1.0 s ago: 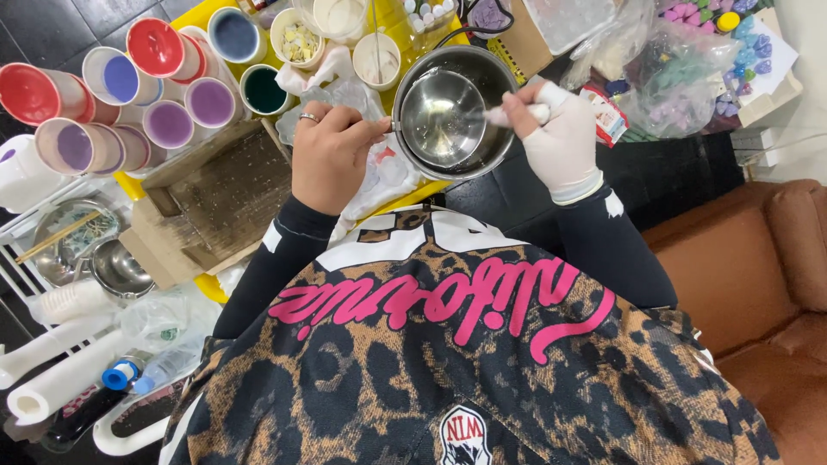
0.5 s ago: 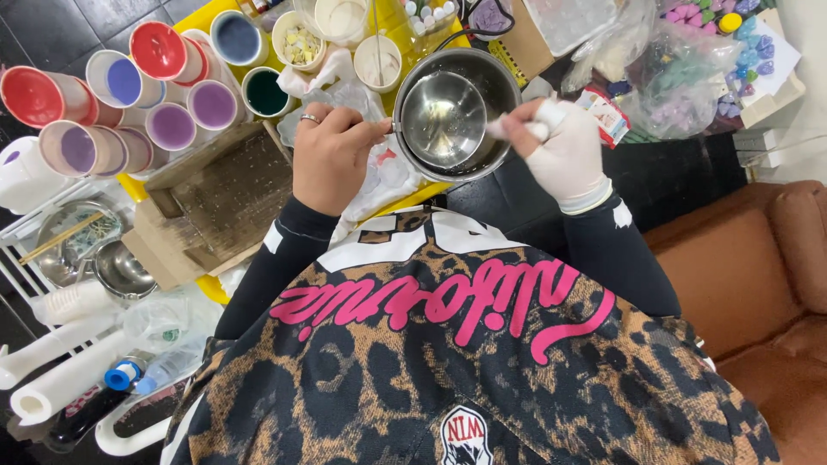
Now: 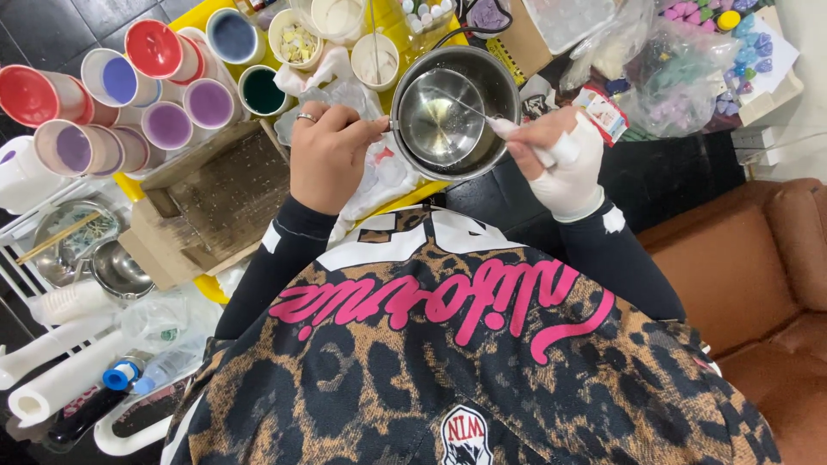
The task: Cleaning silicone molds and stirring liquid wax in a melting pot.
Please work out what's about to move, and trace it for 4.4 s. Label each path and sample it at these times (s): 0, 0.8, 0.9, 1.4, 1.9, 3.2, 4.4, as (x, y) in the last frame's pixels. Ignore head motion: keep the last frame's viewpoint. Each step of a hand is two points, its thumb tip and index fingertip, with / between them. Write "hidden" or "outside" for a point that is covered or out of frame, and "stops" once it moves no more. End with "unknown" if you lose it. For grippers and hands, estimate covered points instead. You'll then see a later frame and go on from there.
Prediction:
metal spatula with white wrapped handle: (500, 127) (487, 146) (488, 144) (495, 117) (488, 128) (491, 133) (488, 142)
right hand: (505, 142)/(516, 137) (488, 159)/(491, 151) (487, 161)/(490, 153) (494, 119)/(506, 121) (488, 119)/(494, 122) (486, 137)/(500, 133) (478, 151)/(492, 147)

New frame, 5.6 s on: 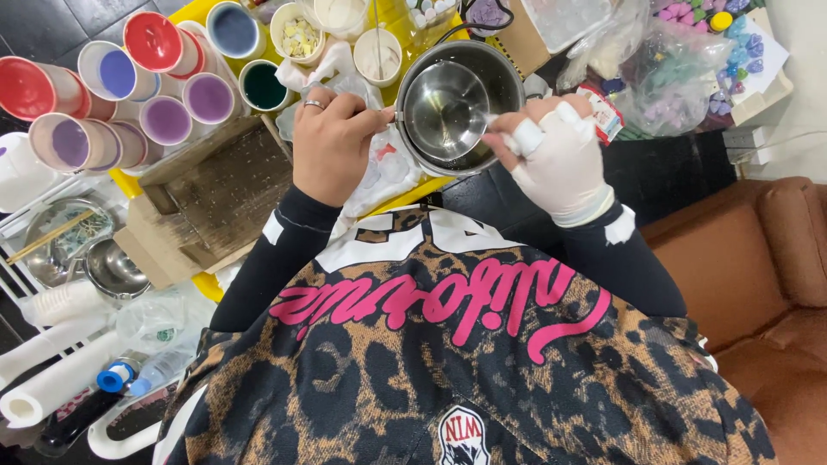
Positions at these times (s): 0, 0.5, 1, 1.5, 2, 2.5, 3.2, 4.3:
metal spatula with white wrapped handle: (492, 128) (502, 121) (496, 147) (493, 137) (489, 100) (474, 102) (462, 108) (467, 87)
left hand: (381, 123)/(389, 120) (383, 121)/(387, 122) (382, 121)/(387, 119) (380, 118)/(385, 116) (376, 120)/(384, 115) (367, 117)/(375, 108) (358, 130)/(365, 116) (339, 209)/(334, 214)
right hand: (486, 142)/(497, 130) (512, 137)/(520, 126) (499, 174)/(500, 153) (496, 159)/(496, 141) (505, 87)/(508, 79) (492, 107)/(504, 81) (477, 133)/(498, 73) (559, 88)/(548, 98)

